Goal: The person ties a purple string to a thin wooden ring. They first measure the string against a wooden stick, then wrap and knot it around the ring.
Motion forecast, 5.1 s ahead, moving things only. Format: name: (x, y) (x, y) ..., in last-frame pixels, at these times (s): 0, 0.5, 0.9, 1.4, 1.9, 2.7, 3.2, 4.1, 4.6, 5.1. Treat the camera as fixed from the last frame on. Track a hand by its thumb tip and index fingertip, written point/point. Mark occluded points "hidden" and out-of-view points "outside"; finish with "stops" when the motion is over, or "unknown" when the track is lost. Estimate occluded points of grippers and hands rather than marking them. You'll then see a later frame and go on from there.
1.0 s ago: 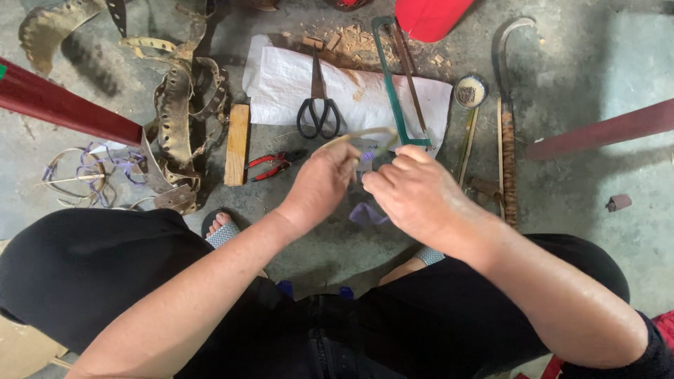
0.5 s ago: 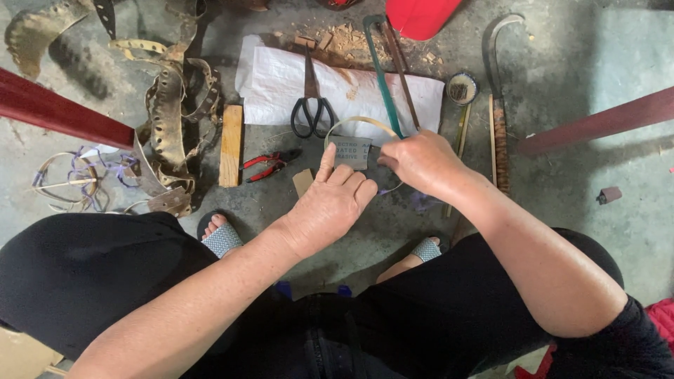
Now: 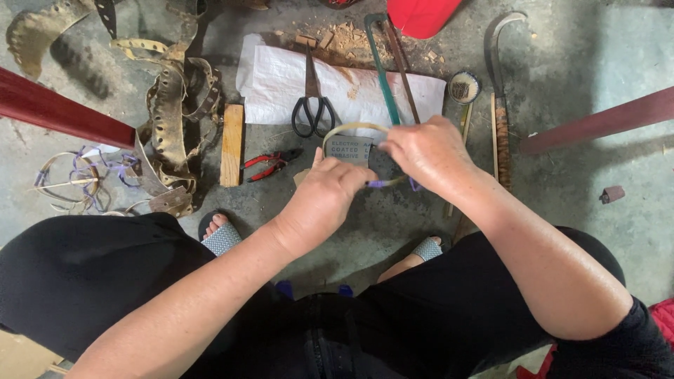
thin wooden ring: (363, 155) (374, 141) (372, 135) (373, 146) (373, 159) (397, 175) (382, 138) (381, 162) (373, 143) (370, 143)
purple string: (388, 182) (359, 133) (356, 153) (377, 162) (386, 185) (395, 192) (363, 149) (368, 152) (373, 157) (364, 151)
left hand: (360, 182)/(368, 174) (348, 148)/(359, 148) (352, 150)/(359, 144) (372, 177)/(371, 154) (373, 193)/(369, 188) (385, 210)/(383, 197) (354, 154)/(361, 159) (356, 164)/(364, 152) (355, 168)/(358, 132) (355, 173)/(360, 118)
right hand: (386, 142)/(392, 150) (368, 162)/(368, 150) (361, 189)/(362, 185) (386, 159)/(389, 167) (385, 166)/(388, 184) (394, 142)/(402, 150) (385, 145)/(403, 164) (385, 174)/(385, 170) (375, 190)/(378, 183) (366, 167)/(370, 169)

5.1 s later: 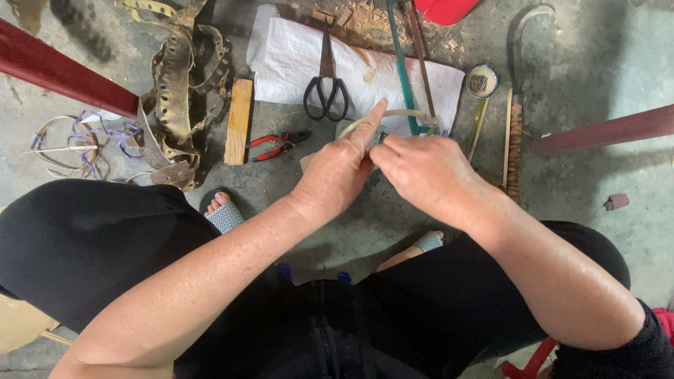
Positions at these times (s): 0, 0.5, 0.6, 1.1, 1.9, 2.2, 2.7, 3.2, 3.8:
thin wooden ring: (390, 131) (386, 146) (386, 149) (384, 155) (380, 160) stops
purple string: (382, 139) (381, 156) (379, 157) (380, 162) (388, 186) (390, 190) (389, 193) stops
left hand: (371, 162)/(382, 103) (373, 168)/(378, 113) (372, 168)/(381, 131) (371, 170)/(371, 176) (377, 187)/(377, 187) (377, 195)/(376, 192) (372, 193)/(374, 193) (369, 195)/(374, 196) (378, 191)/(371, 198)
right hand: (383, 156)/(386, 159) (380, 150)/(391, 151) (383, 148)/(388, 153) (386, 152)/(389, 154) (393, 170)/(392, 182) (395, 178)/(392, 187) (396, 182)/(390, 188) (399, 184)/(392, 190) (407, 184)/(402, 196)

